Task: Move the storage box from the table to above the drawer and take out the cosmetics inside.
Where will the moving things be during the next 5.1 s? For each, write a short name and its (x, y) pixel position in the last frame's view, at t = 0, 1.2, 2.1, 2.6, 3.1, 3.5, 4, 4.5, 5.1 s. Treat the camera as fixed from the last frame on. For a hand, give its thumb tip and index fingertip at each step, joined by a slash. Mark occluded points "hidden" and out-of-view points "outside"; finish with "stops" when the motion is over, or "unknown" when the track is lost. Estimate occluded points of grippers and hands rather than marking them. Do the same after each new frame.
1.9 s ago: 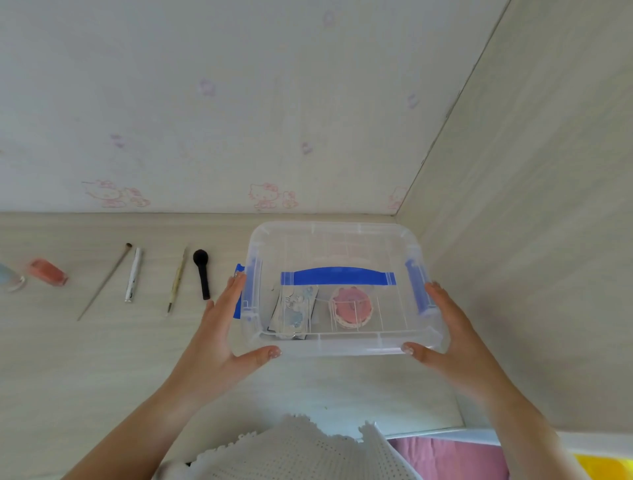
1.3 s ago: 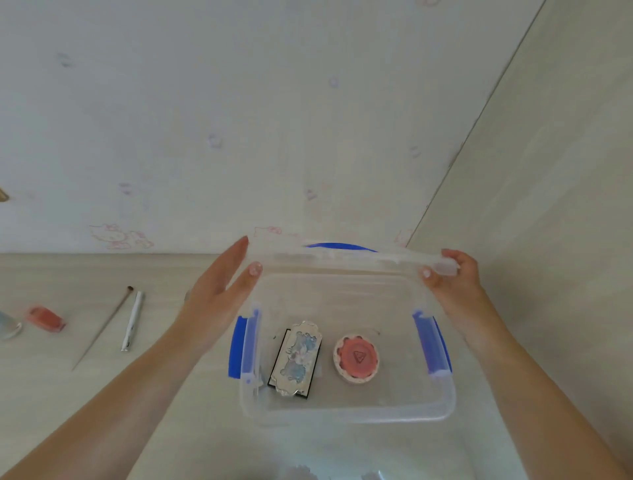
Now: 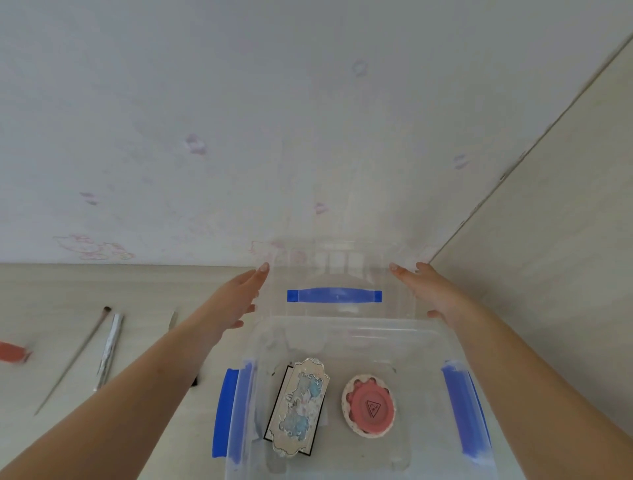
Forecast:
ornate silver and blue makeup palette: (299, 407) (309, 398) (333, 368) (84, 412) outside outside outside outside outside
round pink blush compact: (372, 407) (368, 406) (385, 380) (163, 410) outside outside outside outside outside
left hand: (266, 261)/(262, 267) (331, 429)/(298, 364) (339, 411)/(322, 379) outside/(47, 407) outside outside outside outside (345, 398)/(317, 368)
right hand: (392, 260)/(417, 260) (373, 411)/(375, 381) (373, 410)/(384, 338) (105, 471)/(138, 374) outside outside outside (37, 457)/(33, 430) (366, 396)/(376, 364)

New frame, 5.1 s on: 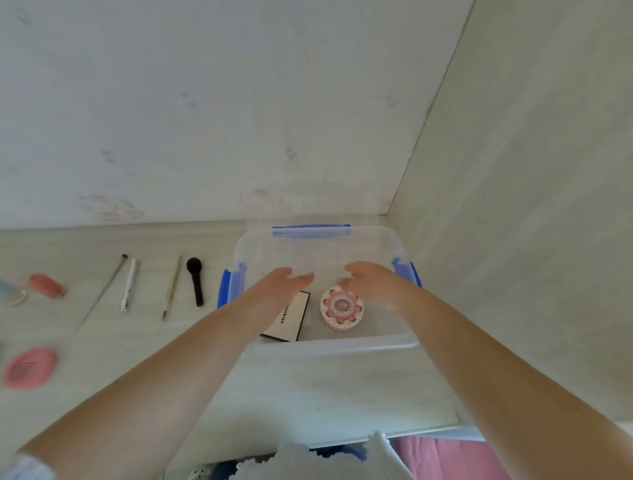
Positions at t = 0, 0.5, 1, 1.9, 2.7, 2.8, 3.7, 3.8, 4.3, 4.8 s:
white palette with black border: (287, 317) (291, 312) (297, 315) (286, 257) (75, 363) (77, 380) (129, 359) (129, 358) (134, 357) (134, 361)
round pink and white cake-shaped compact: (341, 307) (340, 308) (333, 307) (341, 241) (120, 305) (124, 326) (177, 345) (179, 345) (182, 347) (168, 350)
left hand: (316, 274)/(297, 269) (313, 315)/(273, 297) (315, 318)/(274, 291) (288, 253)/(274, 246) (48, 369)/(43, 357) (47, 388)/(43, 374) (96, 369)/(91, 362) (95, 366)/(91, 363) (102, 364)/(93, 364) (101, 350)/(91, 336)
right hand: (334, 279)/(344, 266) (339, 307)/(350, 291) (333, 314)/(347, 284) (330, 238)/(341, 230) (96, 306)/(124, 293) (100, 327)/(128, 314) (163, 345)/(184, 337) (168, 345)/(186, 339) (175, 348)/(189, 339) (160, 329)/(191, 308)

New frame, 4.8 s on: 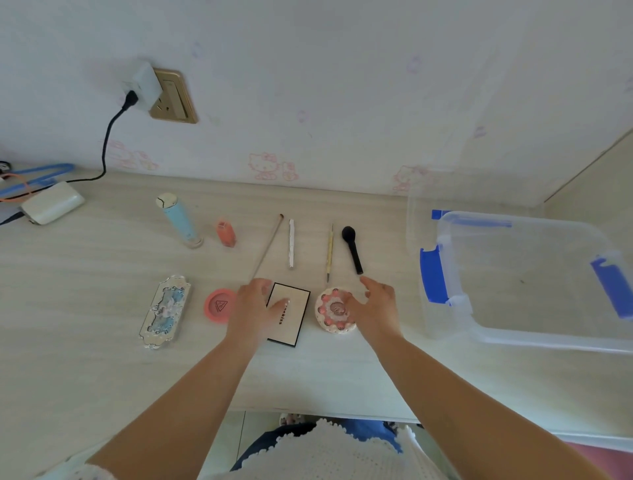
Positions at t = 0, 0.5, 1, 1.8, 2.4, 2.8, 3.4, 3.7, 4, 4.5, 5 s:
clear storage box with blue latches: (529, 279) (529, 279) (529, 279) (529, 279) (529, 279) (529, 279) (529, 279) (529, 279) (529, 279) (529, 279) (538, 298)
clear box lid with blue handle: (472, 215) (472, 215) (472, 215) (473, 215) (528, 180) (565, 213) (544, 271) (539, 274) (530, 272) stops
white palette with black border: (286, 314) (266, 310) (245, 306) stops
left hand: (285, 300)/(271, 285) (380, 215)/(371, 205) (444, 194)/(435, 187) (452, 195)/(412, 176) (475, 139)/(451, 139) (519, 189)/(490, 205) (492, 296)/(517, 277) (477, 302)/(514, 286) (462, 298)/(488, 287) (473, 293)/(418, 259) (473, 290)/(491, 277)
right hand: (343, 290)/(360, 274) (443, 203)/(448, 184) (564, 192)/(565, 179) (533, 201)/(544, 195) (630, 171)/(630, 156) outside (629, 312)/outside (620, 317)/(629, 291) (617, 314)/(623, 285) (623, 309)/outside (625, 307)/outside

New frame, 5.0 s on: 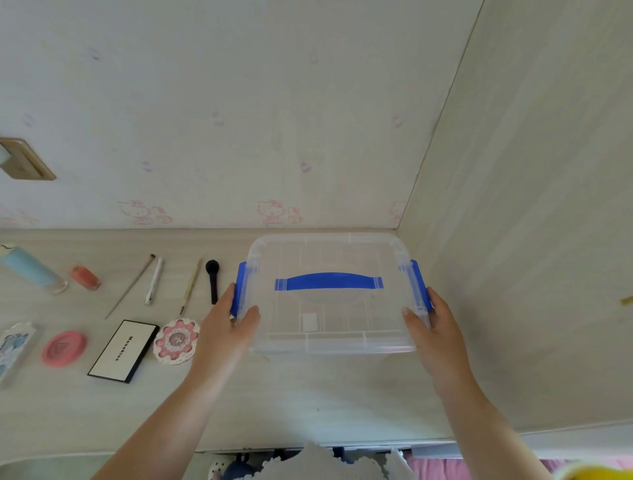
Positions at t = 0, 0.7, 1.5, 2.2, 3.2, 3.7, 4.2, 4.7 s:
clear storage box with blue latches: (331, 309) (329, 309) (325, 280) outside hidden hidden hidden hidden
clear box lid with blue handle: (329, 286) (328, 285) (321, 233) hidden hidden hidden hidden hidden
left hand: (253, 306)/(261, 292) (253, 303)/(252, 279) (247, 276)/(222, 238) unknown
right hand: (404, 308)/(421, 286) (408, 306)/(420, 281) (401, 281)/(406, 242) unknown

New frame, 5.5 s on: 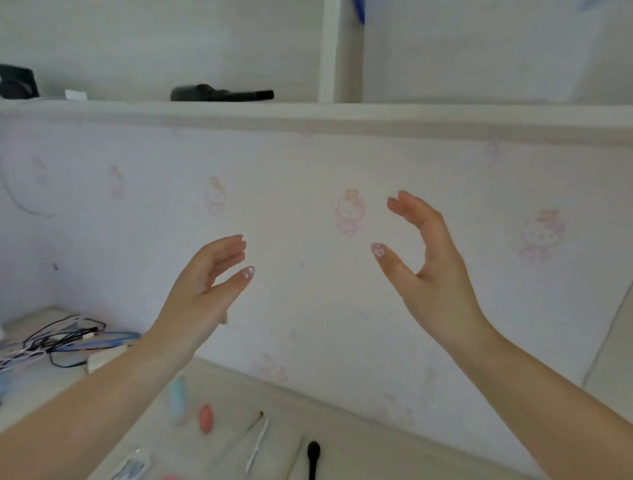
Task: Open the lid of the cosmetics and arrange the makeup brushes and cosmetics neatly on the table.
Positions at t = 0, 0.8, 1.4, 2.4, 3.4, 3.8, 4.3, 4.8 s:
light blue foundation bottle: (177, 404) (177, 404) (177, 404) (171, 412) (155, 402) (152, 399) (154, 393) (136, 401)
light blue bottle cap with metallic top: (167, 395) (167, 395) (167, 395) (164, 390) (157, 382) (159, 404) (158, 418) (148, 419)
left hand: (256, 270)/(249, 236) (152, 389)/(159, 361) (149, 428)/(152, 405) (163, 410)/(164, 380) (152, 402)/(150, 393) (152, 399)/(146, 391) (153, 394)/(149, 385) (133, 409)/(130, 405)
right hand: (371, 246)/(391, 196) (219, 391)/(227, 363) (199, 442)/(208, 410) (154, 391)/(175, 360) (160, 386)/(164, 373) (162, 406)/(163, 389) (164, 419)/(168, 399) (186, 395)/(190, 392)

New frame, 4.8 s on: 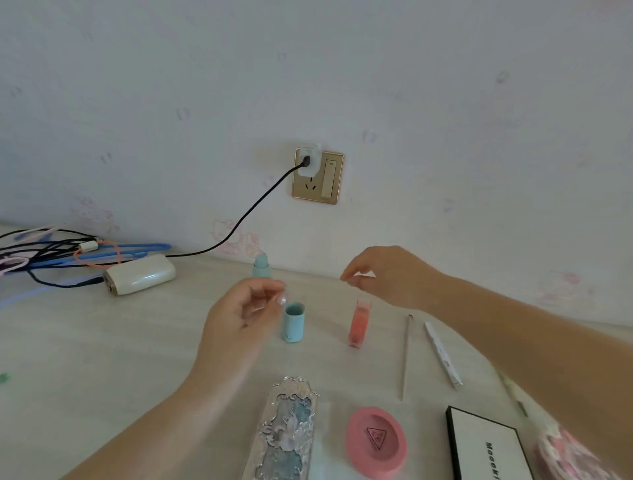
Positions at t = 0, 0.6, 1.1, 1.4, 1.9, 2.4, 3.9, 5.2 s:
coral lip tint tube: (358, 332) (363, 311) (363, 321) (372, 322) (378, 323) (364, 324) (329, 337) (328, 340)
coral lip tint applicator cap: (362, 311) (380, 296) (389, 312) (401, 316) (409, 314) (407, 310) (337, 318) (340, 321)
left hand: (284, 297)/(285, 289) (367, 320)/(371, 307) (374, 333)/(388, 331) (385, 335)/(403, 325) (389, 335)/(405, 321) (372, 337)/(380, 326) (337, 355)/(338, 346) (395, 349)/(389, 358)
right hand: (347, 277)/(339, 278) (378, 291)/(369, 282) (395, 311)/(388, 309) (388, 293)/(390, 323) (396, 287)/(396, 314) (408, 321)/(387, 301) (331, 331)/(329, 318) (414, 344)/(410, 345)

